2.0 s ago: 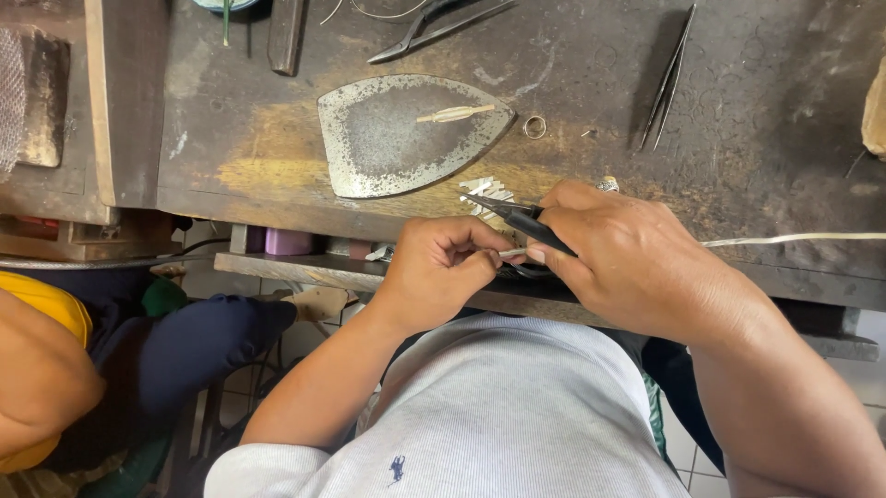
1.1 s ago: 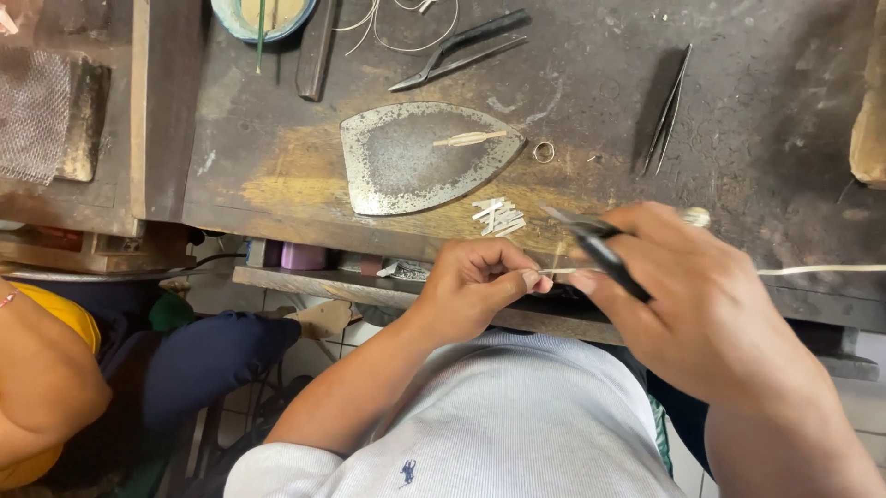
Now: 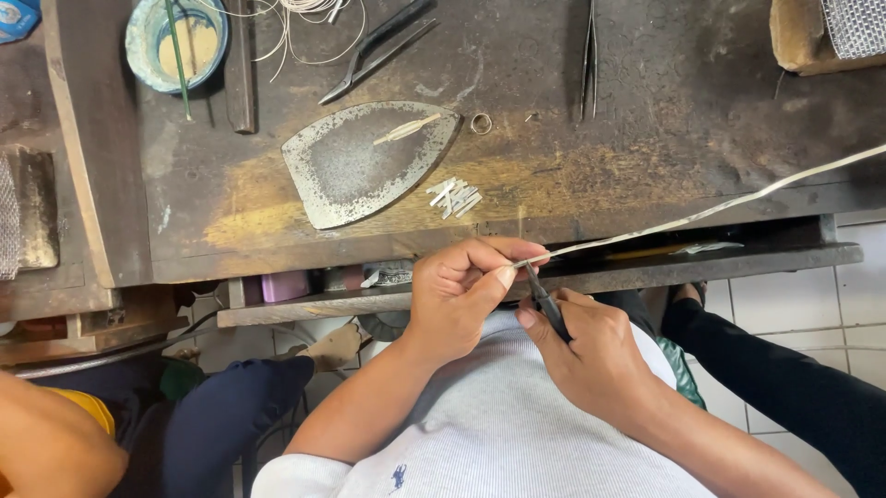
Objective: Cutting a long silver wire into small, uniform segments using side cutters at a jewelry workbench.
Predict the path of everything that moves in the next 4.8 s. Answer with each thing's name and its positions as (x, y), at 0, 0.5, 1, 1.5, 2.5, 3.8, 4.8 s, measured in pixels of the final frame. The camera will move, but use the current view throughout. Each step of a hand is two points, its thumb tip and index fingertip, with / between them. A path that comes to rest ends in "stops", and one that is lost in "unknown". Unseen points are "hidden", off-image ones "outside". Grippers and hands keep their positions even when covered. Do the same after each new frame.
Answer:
black-handled side cutters: (548, 303) (549, 310) (557, 308) (589, 228) (587, 190) (597, 196) (589, 197)
long silver wire: (703, 213) (702, 217) (679, 189) (707, 180) (701, 160) (705, 167) (698, 169)
left hand: (507, 267)/(511, 284) (508, 277)/(505, 291) (493, 261)/(487, 272) (491, 268)/(486, 282) (405, 199)/(412, 200) (381, 222)/(386, 218) (415, 242)/(407, 227)
right hand: (527, 315)/(561, 345) (527, 319)/(553, 350) (537, 318)/(572, 343) (607, 243)/(591, 228) (584, 215)/(595, 204) (589, 221)/(616, 217) (579, 216)/(604, 215)

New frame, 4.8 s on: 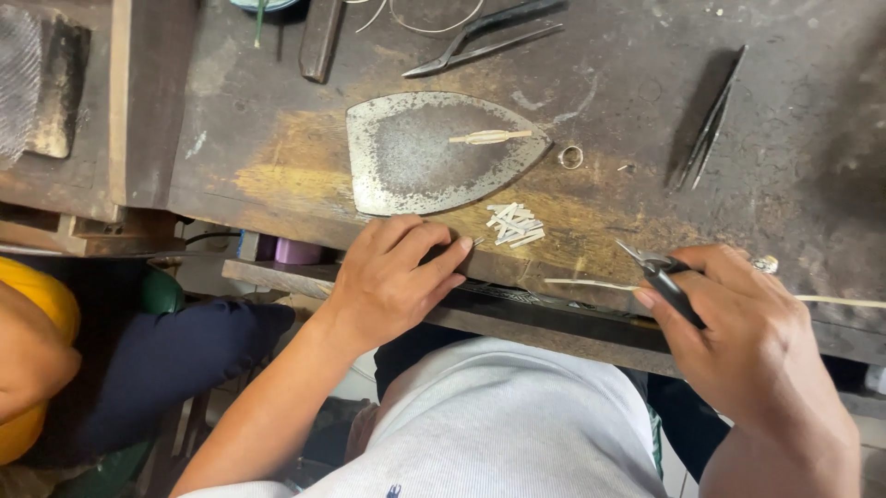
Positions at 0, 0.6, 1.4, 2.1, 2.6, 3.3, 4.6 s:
black-handled side cutters: (663, 278) (649, 287) (606, 308) (592, 284) (591, 289) (580, 296) (574, 299)
long silver wire: (800, 297) (803, 312) (795, 322) (786, 327) (778, 331) (776, 333) (793, 343)
left hand: (464, 264)/(461, 247) (523, 301)/(529, 300) (553, 317)/(552, 323) (542, 318)/(535, 332) (531, 319)/(526, 324) (554, 324)/(547, 334) (558, 323)/(562, 330)
right hand: (646, 295)/(671, 301) (636, 310)/(646, 301) (608, 323)/(615, 337) (594, 314)/(618, 318) (595, 322)/(621, 326) (584, 324)/(606, 327) (593, 326)/(605, 333)

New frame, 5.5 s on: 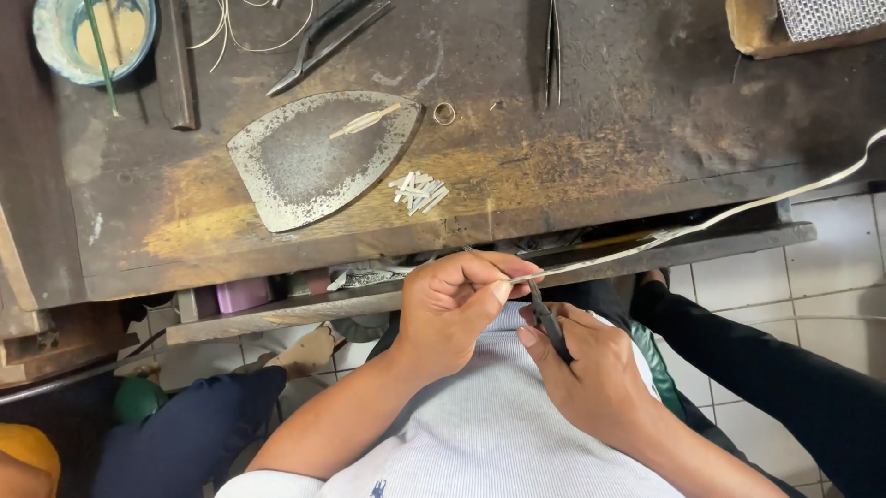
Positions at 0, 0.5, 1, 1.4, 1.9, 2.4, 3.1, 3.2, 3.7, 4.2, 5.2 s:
black-handled side cutters: (547, 320) (548, 338) (543, 322) (678, 306) (586, 206) (580, 191) (566, 220) (563, 223) (514, 230) (515, 225) (515, 234)
long silver wire: (706, 224) (730, 236) (716, 215) (643, 215) (704, 174) (692, 161) (688, 187) (689, 190) (683, 194) (675, 197) (683, 200)
left hand: (504, 282)/(508, 297) (511, 304)/(509, 321) (501, 299)/(500, 307) (490, 272)/(476, 290) (390, 209)/(406, 214) (392, 186)/(395, 175) (482, 262)/(487, 268) (493, 262)/(493, 269) (502, 261)/(495, 279) (471, 262)/(498, 259) (501, 261)/(500, 270)
right hand: (525, 335)/(545, 356) (527, 348)/(549, 375) (525, 329)/(547, 365) (628, 304)/(619, 285) (575, 228)/(586, 217) (567, 209)/(597, 208) (559, 239)/(580, 237) (554, 242)/(575, 237) (520, 256)/(541, 253) (524, 248)/(539, 249) (524, 255)/(548, 256)

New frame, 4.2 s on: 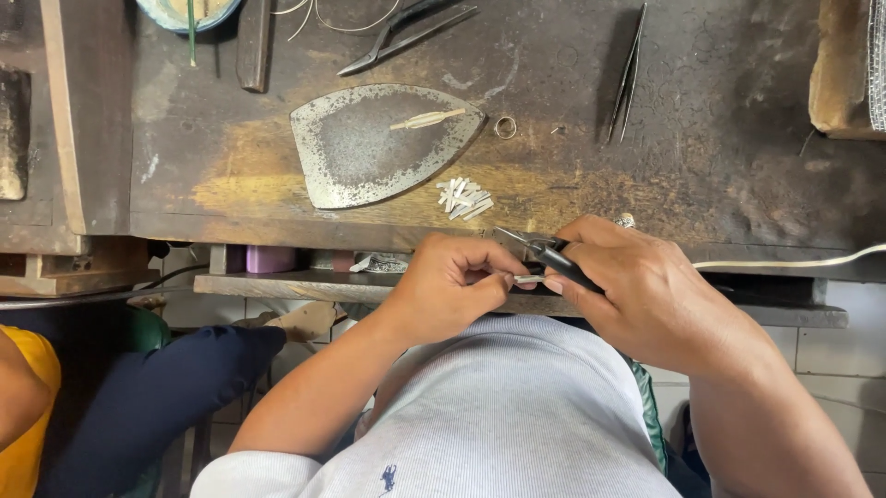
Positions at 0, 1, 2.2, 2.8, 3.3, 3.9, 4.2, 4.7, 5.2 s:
black-handled side cutters: (551, 255) (549, 263) (548, 267) (641, 347) (571, 348) (567, 356) (567, 356) (672, 376) (653, 274)
long silver wire: (717, 264) (726, 269) (774, 277) (762, 273) (793, 297) (798, 311) (795, 303) (710, 292) (785, 283)
left hand: (499, 280)/(527, 283) (529, 286)/(528, 295) (541, 291)/(539, 300) (548, 285)/(552, 293) (553, 311)/(559, 320) (556, 325)/(557, 340) (554, 327)/(545, 338) (545, 306)/(530, 318) (506, 275)/(506, 286)
right hand: (556, 280)/(569, 282) (555, 286)/(576, 292) (566, 287)/(566, 296) (595, 360)/(611, 389) (554, 357)/(556, 369) (547, 362)/(562, 395) (549, 358)/(562, 394) (643, 376)/(636, 394) (641, 295)/(654, 285)

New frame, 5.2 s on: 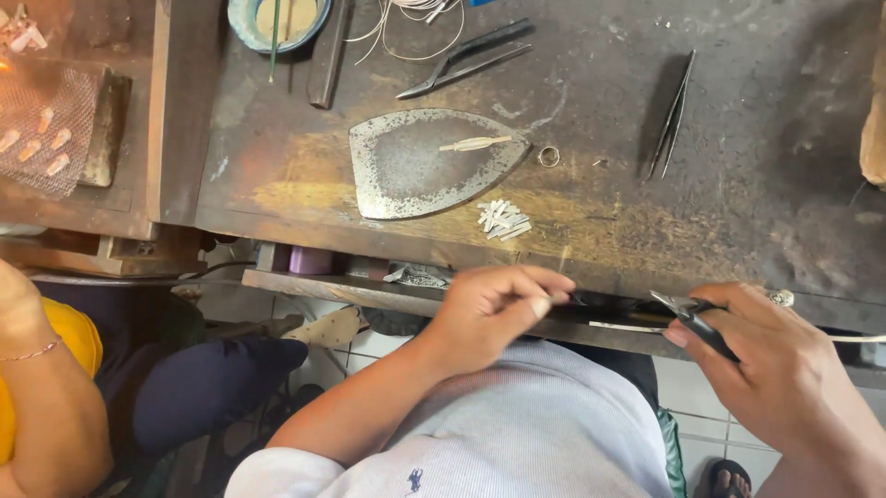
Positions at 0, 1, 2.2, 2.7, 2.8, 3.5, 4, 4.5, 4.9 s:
black-handled side cutters: (694, 317) (696, 301) (665, 304) (621, 300) (603, 297) (627, 283) (715, 286) (737, 272) (739, 270)
long silver wire: (836, 339) (830, 326) (821, 332) (812, 345) (795, 345) (770, 332) (652, 307) (832, 328) (832, 328)
short silver wire segment: hidden hidden hidden hidden hidden (591, 301) (647, 299) (660, 293) (662, 292)
left hand: (544, 303)/(544, 314) (494, 226)/(496, 226) (567, 306)/(560, 303) (574, 319)/(577, 310) (575, 316)/(578, 312) (581, 307)/(577, 319) (473, 291)/(468, 299) (487, 288)/(474, 302) (486, 288)/(479, 293)
right hand: (679, 336)/(693, 328) (673, 315)/(700, 320) (653, 321)/(686, 335) (620, 329)/(650, 335) (606, 321)/(626, 326) (612, 301)/(605, 297) (667, 304)/(661, 309) (675, 302)/(667, 303) (673, 301)/(666, 305)

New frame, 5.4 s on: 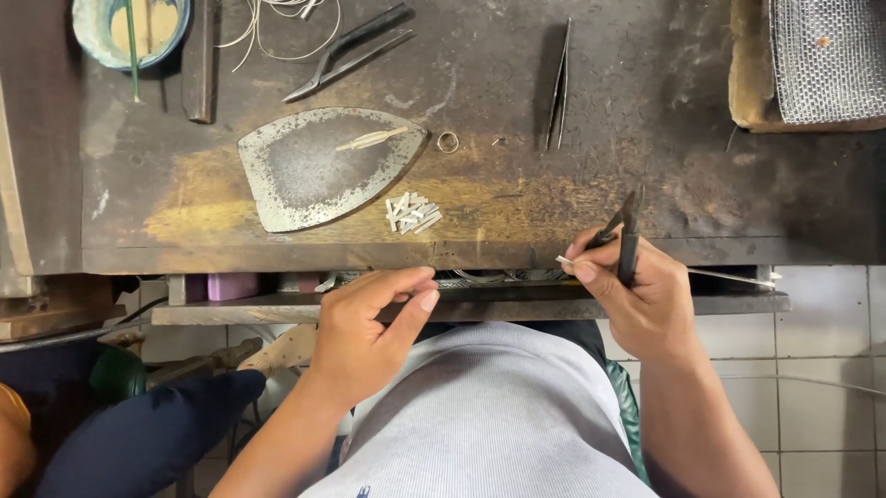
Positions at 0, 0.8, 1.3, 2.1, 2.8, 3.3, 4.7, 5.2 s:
black-handled side cutters: (624, 232) (564, 246) (572, 235) (567, 234) (587, 231) (624, 177) (639, 181) (639, 181)
long silver wire: (699, 273) (699, 273) (699, 273) (699, 273) (699, 273) hidden (721, 282) (813, 255)
short silver wire segment: (565, 260) (527, 277) (521, 284) (519, 290) (495, 286) (481, 293) hidden hidden
left hand: (432, 294)/(434, 277) (514, 275)/(525, 277) (511, 286)/(522, 278) (507, 289)/(518, 285) (479, 288)/(489, 284) (469, 296)/(474, 293) (464, 292)/(473, 287) (484, 289)/(494, 299)
right hand: (576, 262)/(573, 267) (538, 279)/(531, 288) (535, 284)/(529, 279) (523, 289)/(518, 288) (554, 266)/(552, 271) (620, 209)/(657, 204) (698, 296)/(687, 298) outside

